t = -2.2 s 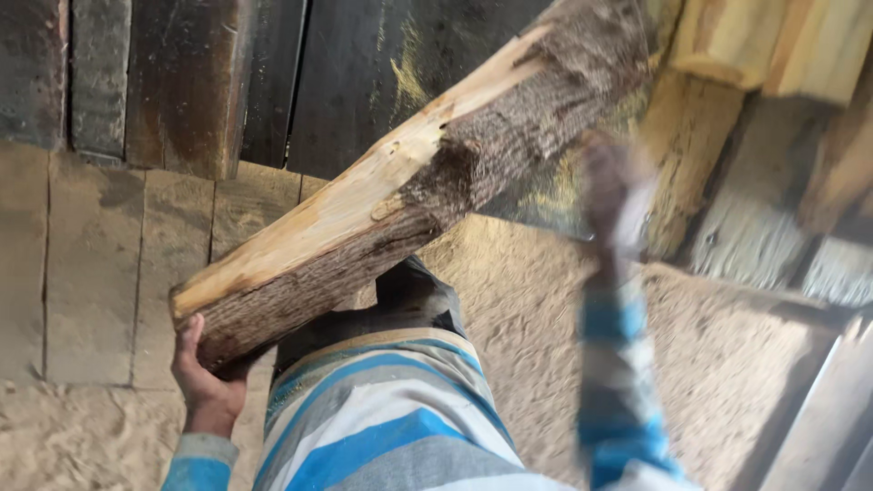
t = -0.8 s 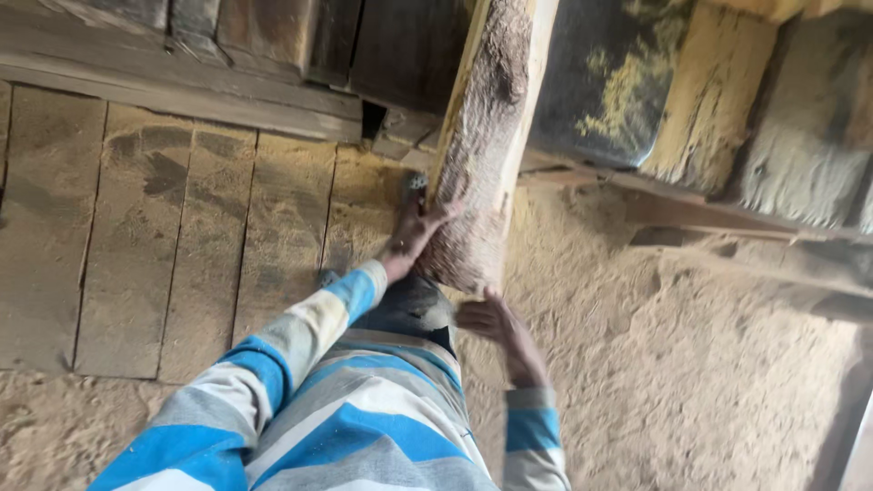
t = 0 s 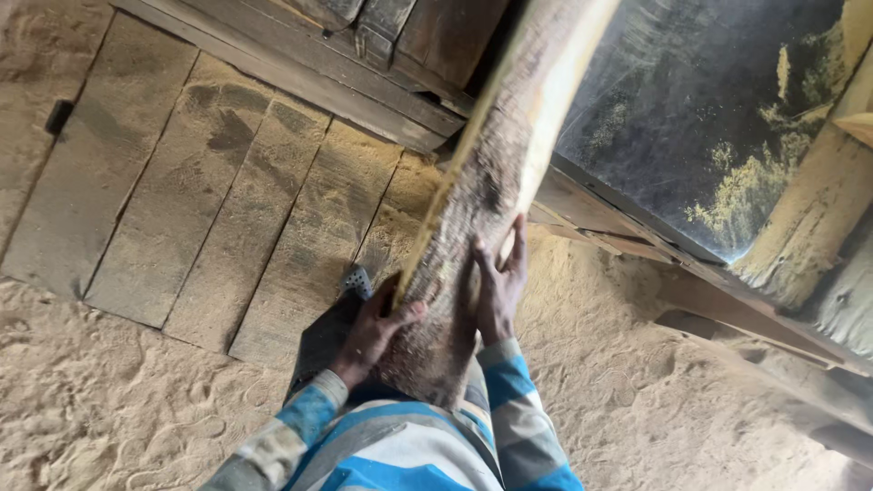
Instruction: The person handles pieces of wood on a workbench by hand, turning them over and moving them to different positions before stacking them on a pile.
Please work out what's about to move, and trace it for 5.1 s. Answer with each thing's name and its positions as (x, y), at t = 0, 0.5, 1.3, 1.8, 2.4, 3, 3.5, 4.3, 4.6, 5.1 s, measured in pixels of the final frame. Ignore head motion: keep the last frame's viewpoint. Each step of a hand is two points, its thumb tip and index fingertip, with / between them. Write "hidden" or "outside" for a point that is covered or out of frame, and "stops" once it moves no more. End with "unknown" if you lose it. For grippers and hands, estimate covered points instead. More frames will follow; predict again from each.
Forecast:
bark-covered log: (484, 198) (473, 182) (480, 171) (482, 167) (476, 157) (487, 124) (489, 69) (473, 36) (473, 35) outside
left hand: (419, 308)/(414, 274) (400, 289)/(398, 257) (413, 289)/(395, 237) (425, 281)/(412, 226) (422, 264)/(416, 203) (416, 268)/(417, 200) (407, 218)/(414, 144) (413, 93)/(420, 4) (424, 76)/outside (452, 7)/outside
right hand: (478, 244)/(522, 217) (462, 230)/(506, 202) (464, 226)/(510, 201) (476, 218)/(509, 195) (482, 200)/(508, 177) (489, 181)/(516, 156) (505, 114)/(528, 85) (515, 35)/(537, 10) (521, 51)/(537, 36) outside

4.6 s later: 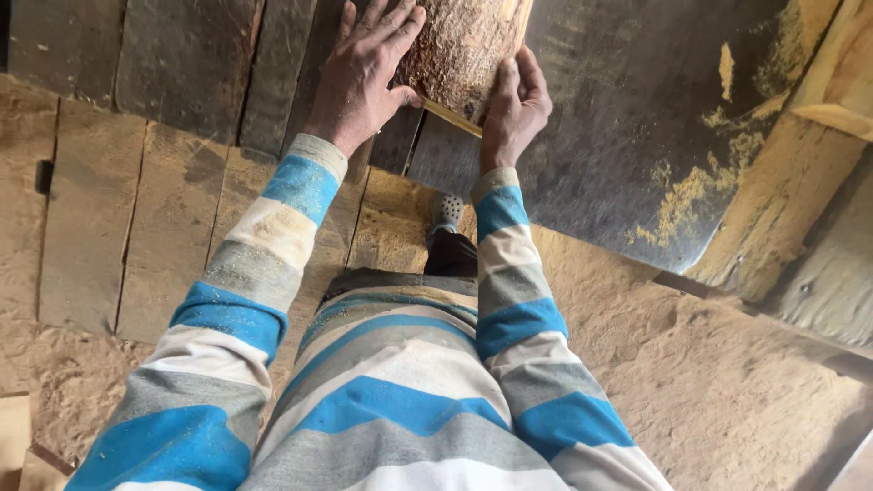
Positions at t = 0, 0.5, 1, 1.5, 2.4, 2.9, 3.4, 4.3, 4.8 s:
bark-covered log: (464, 55) (488, 10) outside (513, 69) (449, 306) (427, 280) (424, 274) (463, 142) (476, 108)
thin bark strip: hidden hidden hidden hidden (638, 345) (638, 345) (638, 345) (638, 345) (651, 249)
left hand: (419, 98)/(420, 6) (441, 29)/outside (430, 81)/(410, 19) (395, 128)/(378, 82) (413, 365)/(424, 348) (411, 327)/(417, 312) (401, 327)/(391, 283) (403, 242)/(427, 211) (446, 113)/(440, 76)
right hand: (512, 65)/(526, 50) (544, 4)/outside outside (712, 58)/(687, 58) (469, 261)/(504, 219) (457, 206)/(485, 175) (453, 241)/(484, 200) (448, 205)/(480, 144) (562, 223)/(609, 199)

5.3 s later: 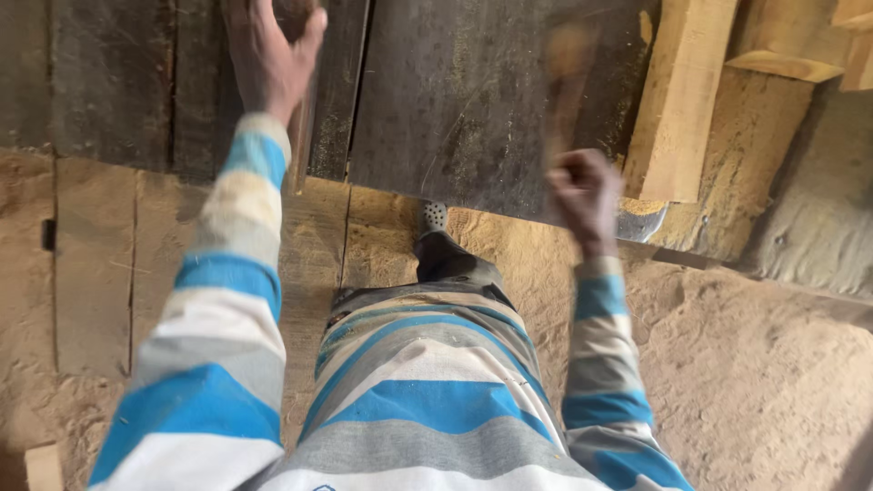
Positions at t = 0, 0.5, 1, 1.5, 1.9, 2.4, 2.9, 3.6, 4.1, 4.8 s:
narrow dark plank: (198, 89) (198, 89) (221, 50) (240, 55) (249, 39) (298, 79) stops
thick dark brown beam: (266, 95) (266, 95) (266, 95) (291, 20) (327, 13) (377, 59) stops
yellow sawn plank: (682, 102) (682, 102) (682, 102) (682, 102) (682, 102) (682, 102) (598, 114) (411, 204) (402, 179) (389, 166)
left hand: (319, 18)/outside (219, 133)/(142, 144) (241, 134)/(212, 140) (301, 172)/(251, 170) (226, 143)/(233, 143) (377, 216)/(388, 230) (460, 222)/(470, 232) (381, 309)/(395, 302) (373, 286)/(388, 281) (371, 276)/(386, 272)
right hand: (559, 170)/(558, 168) (577, 108)/(574, 108) (349, 38)/outside (292, 25)/outside (321, 42)/outside (621, 18)/outside (531, 168)/(618, 149) (420, 258)/(449, 220) (409, 229)/(441, 190) (404, 213)/(433, 174)

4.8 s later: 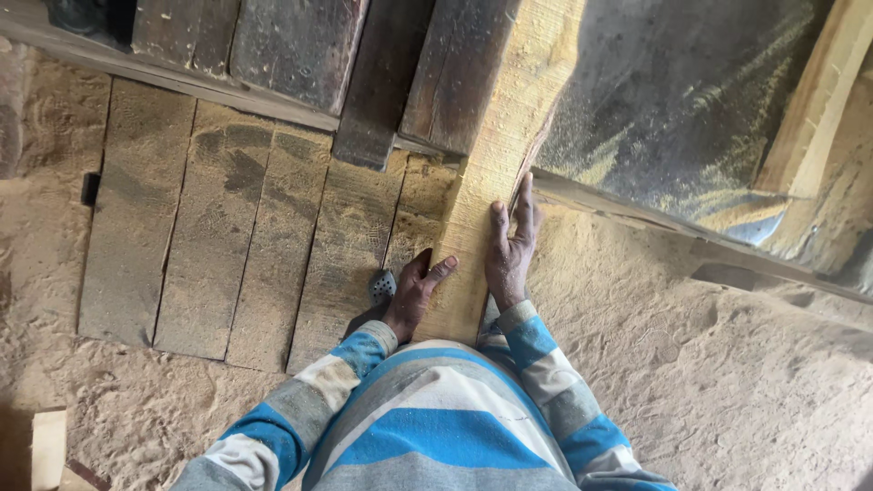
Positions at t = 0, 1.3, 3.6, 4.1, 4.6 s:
yellow sawn plank: (498, 157) outside hidden outside (503, 152)
left hand: (452, 259)/(458, 259) (413, 130)/(425, 176) (402, 86)/(404, 43) (405, 89)/(403, 38) (474, 271)/(469, 263)
right hand: (498, 204)/(530, 172) outside unknown

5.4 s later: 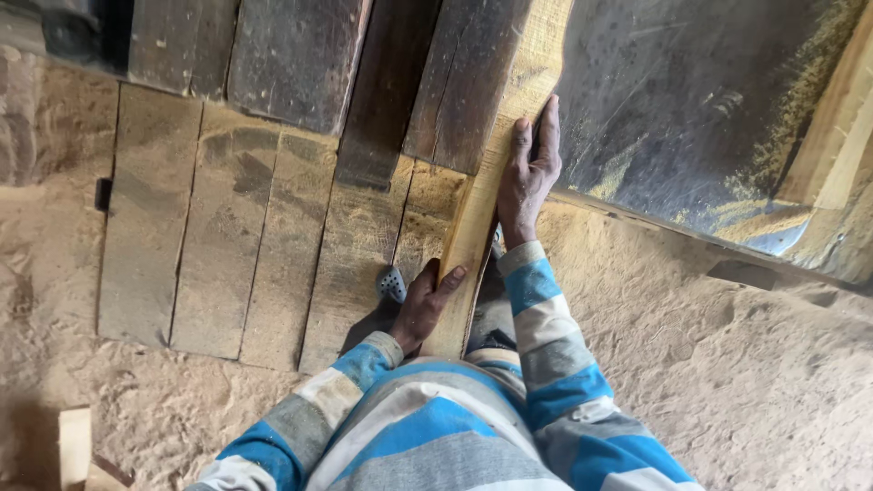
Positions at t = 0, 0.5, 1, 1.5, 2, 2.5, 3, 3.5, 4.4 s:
yellow sawn plank: (498, 170) (495, 111) (524, 22) (507, 26) outside outside outside hidden hidden
yellow plank with bark edge: (835, 116) (835, 116) (835, 116) (835, 116) (835, 116) (835, 116) (835, 116) outside (487, 208)
left hand: (461, 272)/(461, 274) (428, 172)/(433, 184) (426, 130)/(434, 139) (437, 97)/(440, 118) (487, 110)/(474, 95) (509, 71)/(482, 45) outside (574, 174)/(593, 151) (416, 307)/(428, 305)
right hand: (522, 122)/(554, 96) (486, 181)/(508, 143) (514, 90)/(536, 52) (516, 38)/(530, 11) (539, 43)/(536, 10) (544, 3)/outside outside (753, 111)/(777, 78) (439, 291)/(462, 259)

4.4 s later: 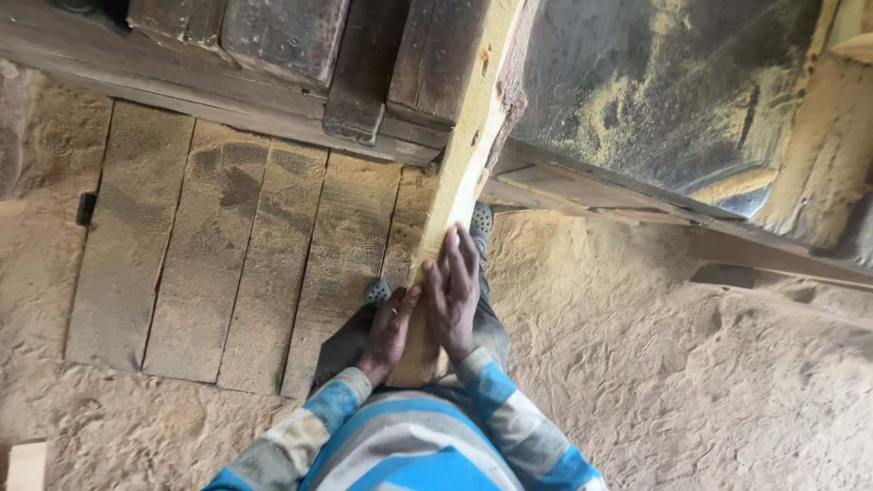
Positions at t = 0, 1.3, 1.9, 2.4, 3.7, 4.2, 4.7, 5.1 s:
yellow plank with bark edge: (468, 170) (469, 50) (468, 39) (471, 27) hidden hidden hidden hidden
wide yellow timber block: outside outside outside outside outside outside (805, 40) (631, 166)
left hand: (414, 291)/(426, 291) (393, 129)/(402, 139) (398, 105)/(401, 121) (437, 159)/(448, 137) (526, 79)/(530, 37) (650, 191)/(662, 170) (613, 158)/(609, 143) (502, 206)/(484, 201)
right hand: (431, 266)/(452, 231) (458, 170)/(472, 110) (463, 98)/(479, 53) (495, 92)/(487, 66) outside outside outside (654, 324)/(633, 321)

